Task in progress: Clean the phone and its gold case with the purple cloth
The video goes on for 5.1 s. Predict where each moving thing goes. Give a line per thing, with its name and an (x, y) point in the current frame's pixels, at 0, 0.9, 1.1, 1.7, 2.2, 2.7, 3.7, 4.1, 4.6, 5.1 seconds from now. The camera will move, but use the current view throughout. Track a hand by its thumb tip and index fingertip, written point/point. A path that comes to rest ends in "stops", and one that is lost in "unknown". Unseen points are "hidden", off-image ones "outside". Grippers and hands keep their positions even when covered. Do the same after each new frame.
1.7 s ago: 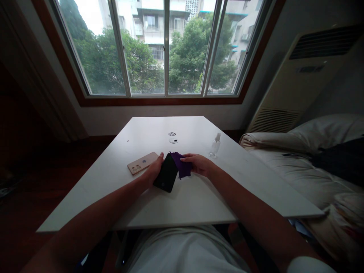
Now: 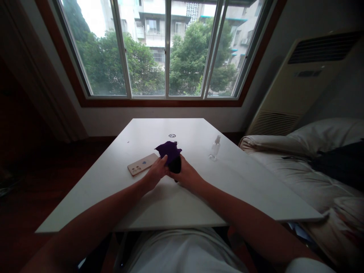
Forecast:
smartphone with black screen and pale gold back: hidden (170, 168) (172, 166) (175, 159) (176, 158) (172, 162) (174, 158) (176, 158) (170, 170) (170, 169)
purple cloth: (168, 152) (161, 160) (163, 160) (167, 164) (167, 163) (165, 164) (166, 169) (169, 168) hidden hidden
left hand: (167, 155)/(174, 155) (176, 182)/(175, 157) (176, 185)/(177, 158) (175, 178)/(179, 158) (175, 177)/(178, 158) (172, 177)/(178, 158) (172, 180)/(178, 158) (172, 175)/(178, 159) (164, 171)/(174, 160) (166, 172)/(175, 157)

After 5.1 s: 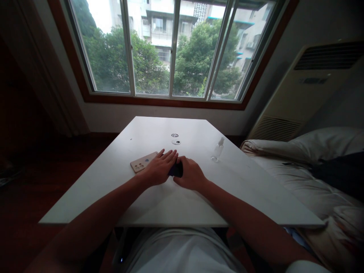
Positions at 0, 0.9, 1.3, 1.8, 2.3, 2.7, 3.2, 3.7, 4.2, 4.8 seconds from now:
smartphone with black screen and pale gold back: (174, 168) (179, 158) (177, 160) (177, 171) (180, 164) (183, 163) (182, 163) (179, 165) (181, 164) (177, 167)
purple cloth: hidden (171, 171) (171, 173) (171, 174) (171, 166) (178, 162) (177, 164) (177, 165) (178, 165) (173, 170)
left hand: (170, 171)/(180, 156) (176, 189)/(182, 157) (177, 190)/(182, 158) (174, 190)/(179, 157) (175, 168)/(178, 155) (171, 166)/(180, 162) (176, 170)/(181, 163) (175, 176)/(180, 159) (175, 170)/(183, 160) (167, 168)/(179, 161)
right hand: (178, 176)/(178, 163) (180, 167)/(185, 159) (180, 171)/(184, 161) (173, 180)/(178, 167) (179, 172)/(183, 164) (181, 169)/(186, 162) (179, 172)/(183, 163) (178, 174)/(183, 160) (177, 172)/(182, 153) (177, 177)/(178, 156)

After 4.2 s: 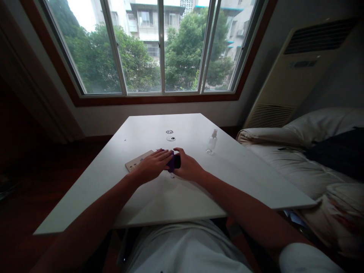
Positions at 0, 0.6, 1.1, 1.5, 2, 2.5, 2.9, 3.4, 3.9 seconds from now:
smartphone with black screen and pale gold back: (174, 160) (170, 164) (172, 161) (172, 163) (170, 166) (171, 164) (172, 162) (171, 156) (177, 150)
purple cloth: (170, 162) (167, 167) (166, 166) (167, 166) (165, 168) (163, 169) (168, 158) (172, 148) (171, 149)
left hand: (168, 167)/(175, 156) (161, 166)/(172, 158) (166, 164)/(170, 158) (168, 170)/(171, 158) (164, 168)/(173, 158) (172, 179)/(175, 154) (166, 160)/(172, 151) (172, 166)/(180, 155) (169, 162)/(174, 148)
right hand: (171, 169)/(174, 149) (171, 174)/(170, 152) (176, 168)/(177, 153) (175, 170)/(175, 153) (171, 175)/(170, 156) unknown

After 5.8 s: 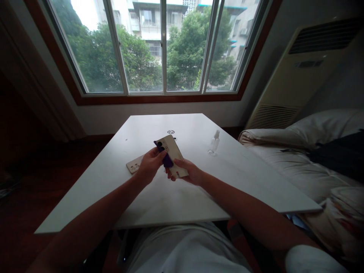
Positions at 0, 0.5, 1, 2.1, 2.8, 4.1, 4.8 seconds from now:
smartphone with black screen and pale gold back: (172, 156) (171, 158) (170, 158) (173, 157) (172, 161) (173, 160) (172, 164)
purple cloth: (166, 157) (164, 159) (164, 161) (160, 159) (155, 153) (165, 155) (167, 163)
left hand: (167, 151)/(169, 151) (168, 155)/(167, 152) (164, 150)/(165, 150) (160, 147)/(163, 148) (159, 149)/(158, 145) (170, 163)/(174, 158) (176, 180)/(178, 155)
right hand: (175, 160)/(167, 163) (170, 168)/(167, 165) (167, 169)/(165, 167) (176, 159)/(167, 165) (174, 165)/(168, 170) (172, 167)/(180, 146) (170, 174)/(176, 146)

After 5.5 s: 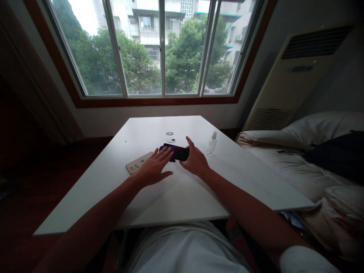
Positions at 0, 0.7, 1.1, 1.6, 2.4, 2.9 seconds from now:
smartphone with black screen and pale gold back: (176, 152) (171, 162) (170, 162) stops
left hand: (173, 173)/(175, 153) (172, 170)/(173, 150) (168, 168)/(172, 150) (167, 168)/(170, 153) (166, 169)/(169, 155) (165, 169)/(168, 157)
right hand: (182, 160)/(187, 137) (177, 166)/(176, 144) (177, 167)/(175, 145) (176, 169)/(175, 145) (175, 169)/(172, 147) (174, 170)/(170, 148)

